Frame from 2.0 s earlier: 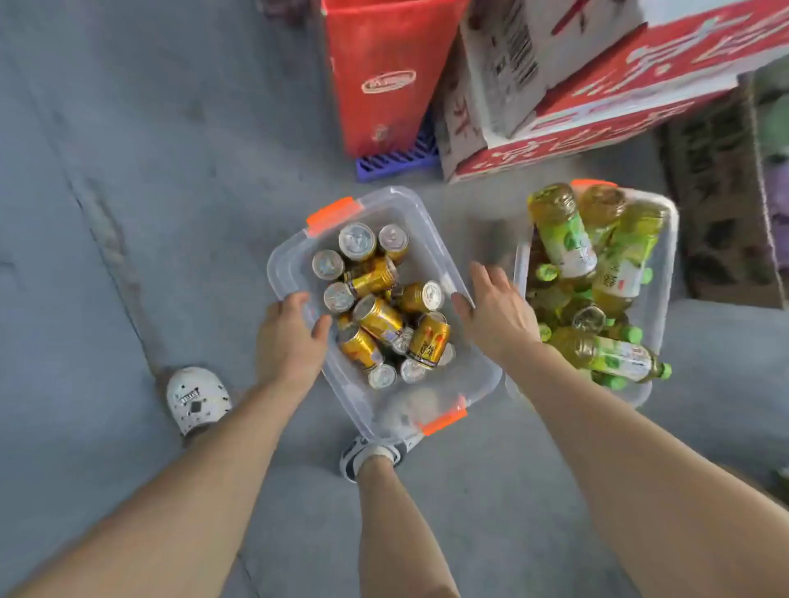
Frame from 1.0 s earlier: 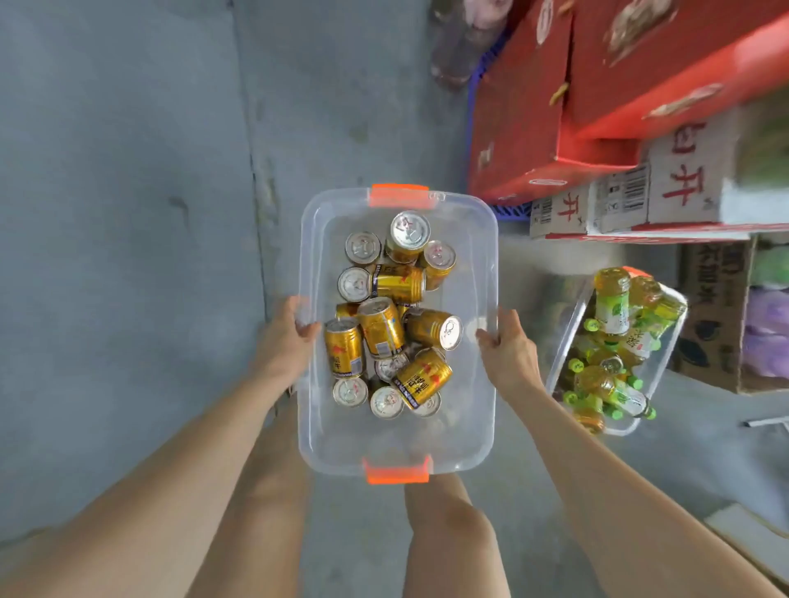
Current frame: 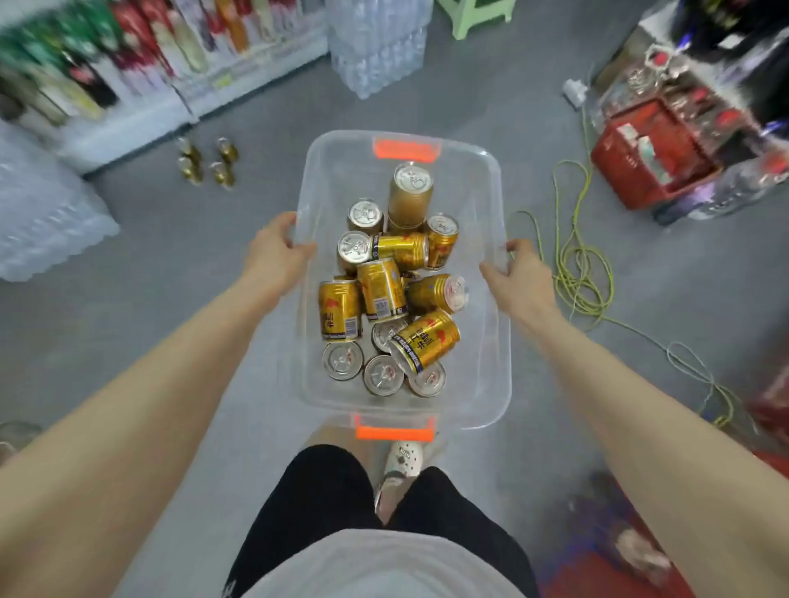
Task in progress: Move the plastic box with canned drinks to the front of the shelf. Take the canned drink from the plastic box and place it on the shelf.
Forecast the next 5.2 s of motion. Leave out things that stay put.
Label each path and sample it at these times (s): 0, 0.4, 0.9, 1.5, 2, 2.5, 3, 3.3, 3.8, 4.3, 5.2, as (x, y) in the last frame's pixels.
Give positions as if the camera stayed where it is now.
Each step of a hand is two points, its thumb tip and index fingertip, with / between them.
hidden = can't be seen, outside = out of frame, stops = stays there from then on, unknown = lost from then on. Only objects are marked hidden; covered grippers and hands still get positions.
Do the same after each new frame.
clear plastic box with orange latches: (401, 284) (342, 104) outside outside outside outside outside outside stops
gold drink can: (424, 342) (424, 342) (424, 342) (424, 342) (424, 342) (424, 342) (424, 342) (424, 342) outside outside outside
gold drink can: (409, 195) (409, 195) (409, 195) (409, 195) (409, 195) (409, 195) (409, 195) outside outside outside outside
left hand: (312, 241)/(306, 217) (260, 53)/(253, 44) outside outside outside outside outside outside outside outside outside
right hand: (484, 259)/(505, 248) (410, 71)/(426, 71) outside outside outside outside outside outside outside outside outside

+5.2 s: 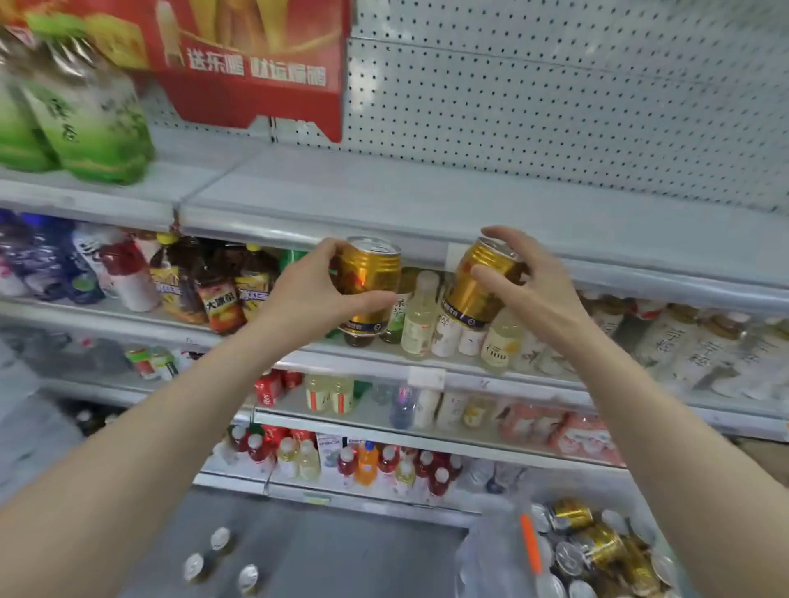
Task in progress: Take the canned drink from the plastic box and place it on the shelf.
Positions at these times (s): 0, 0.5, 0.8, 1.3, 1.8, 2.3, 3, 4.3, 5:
gold drink can: (367, 286) (202, 174) (213, 149) (243, 157) (258, 161) stops
gold drink can: (481, 281) (327, 163) (304, 147) (292, 149) (291, 149) (288, 143) stops
gold drink can: (493, 596) (493, 596) (493, 596) (493, 596) (493, 596) (493, 596) (493, 596) (493, 596) (610, 546)
left hand: (395, 296)/(363, 255) (222, 173)/(188, 147) (231, 145)/(198, 124) (260, 153)/(231, 134) (275, 159)/(245, 138) (273, 144)/(241, 110) (322, 253)/(326, 221) (611, 560)/(616, 527) (613, 572)/(604, 527)
right hand: (477, 267)/(483, 229) (312, 146)/(324, 113) (286, 136)/(295, 112) (273, 133)/(279, 112) (277, 130)/(277, 115) (290, 129)/(286, 102) (391, 258)/(405, 235) outside/(663, 587) (622, 575)/(647, 563)

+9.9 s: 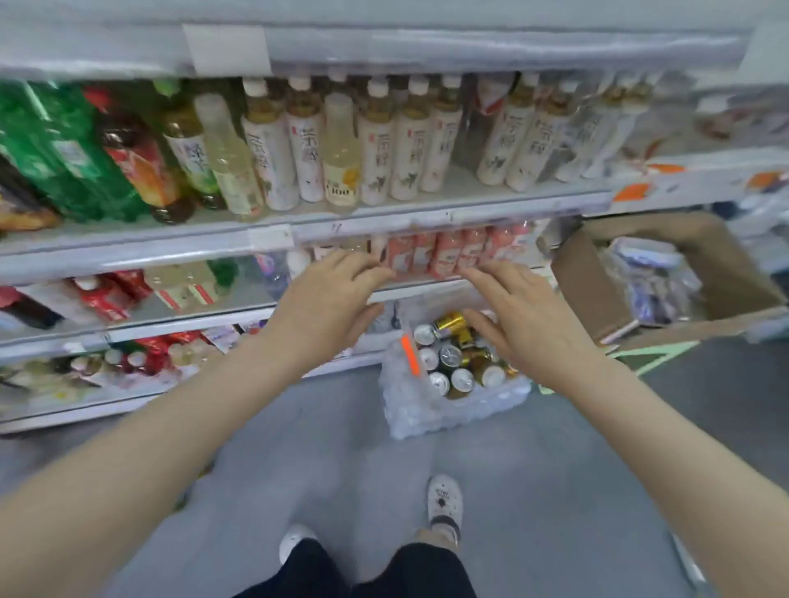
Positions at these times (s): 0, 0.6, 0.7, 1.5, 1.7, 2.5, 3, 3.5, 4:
gold drink can: (450, 324) (450, 324) (450, 324) (455, 326) (459, 328) (428, 313) (277, 269) outside outside
gold drink can: hidden (493, 363) (493, 363) (494, 353) (496, 343) (496, 306) (405, 206) outside outside
left hand: (372, 311)/(379, 278) (474, 390)/(475, 369) (469, 391)/(468, 370) (457, 338)/(447, 315) (461, 346)/(452, 320) (455, 317)/(420, 295) (325, 283)/(263, 236) outside outside
right hand: (469, 308)/(472, 272) (515, 367)/(516, 352) (497, 370)/(501, 354) (495, 363)/(498, 343) (494, 349)/(499, 327) (491, 298)/(500, 283) (400, 189)/(407, 146) outside outside

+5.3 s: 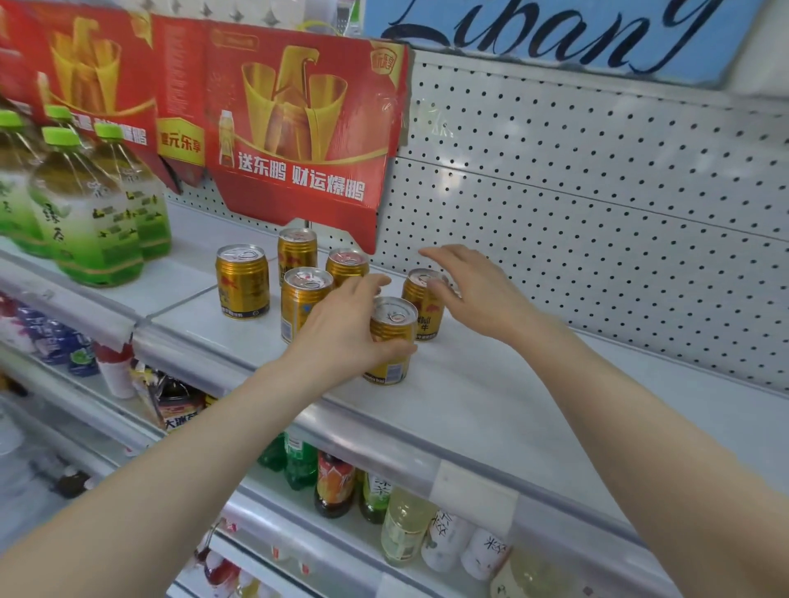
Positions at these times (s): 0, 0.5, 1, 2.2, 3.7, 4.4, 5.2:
gold drink can: outside outside outside outside outside outside (474, 398)
gold drink can: outside outside outside outside outside outside (519, 352)
left hand: (416, 347)/(389, 277) (393, 413)/(396, 333) outside outside outside outside/(614, 583) (512, 409)/(480, 328)
right hand: (431, 277)/(422, 247) (519, 390)/(516, 331) outside outside outside outside (508, 343)/(508, 302)

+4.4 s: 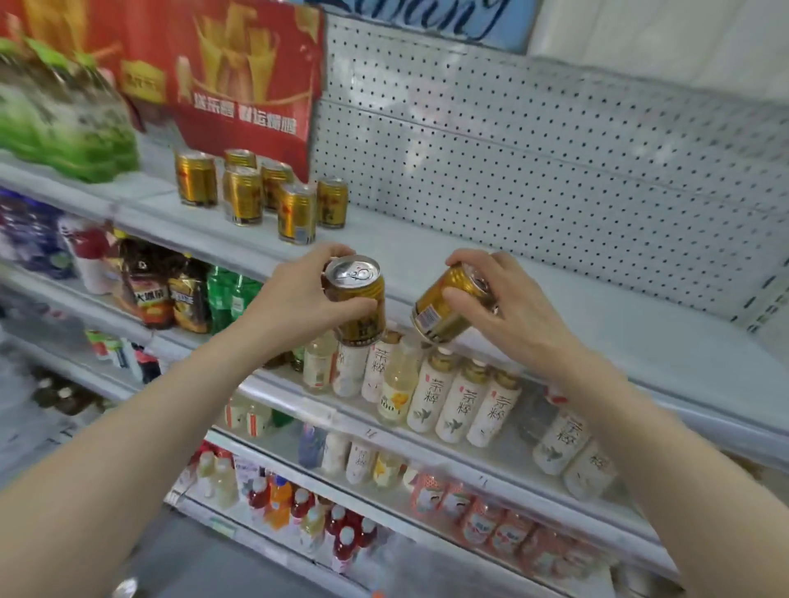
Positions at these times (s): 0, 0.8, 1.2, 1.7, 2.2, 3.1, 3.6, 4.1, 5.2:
gold drink can: (355, 298) (316, 190) (330, 190) (334, 195) hidden hidden hidden hidden hidden
gold drink can: (451, 302) (381, 219) (384, 213) (385, 213) (381, 204) hidden hidden hidden hidden
gold drink can: outside outside outside outside outside outside outside outside (438, 524)
gold drink can: outside outside outside outside outside outside outside outside (548, 566)
left hand: (377, 302)/(358, 252) (352, 225)/(344, 189) (364, 227)/(359, 195) (370, 227)/(367, 190) (381, 222)/(388, 197) (478, 595)/(488, 563) outside outside/(427, 597) (455, 543)/(439, 485)
right hand: (451, 288)/(448, 262) (377, 217)/(383, 195) (386, 216)/(377, 196) (396, 212)/(390, 194) (430, 232)/(437, 204) outside outside outside (540, 547)/(549, 524)

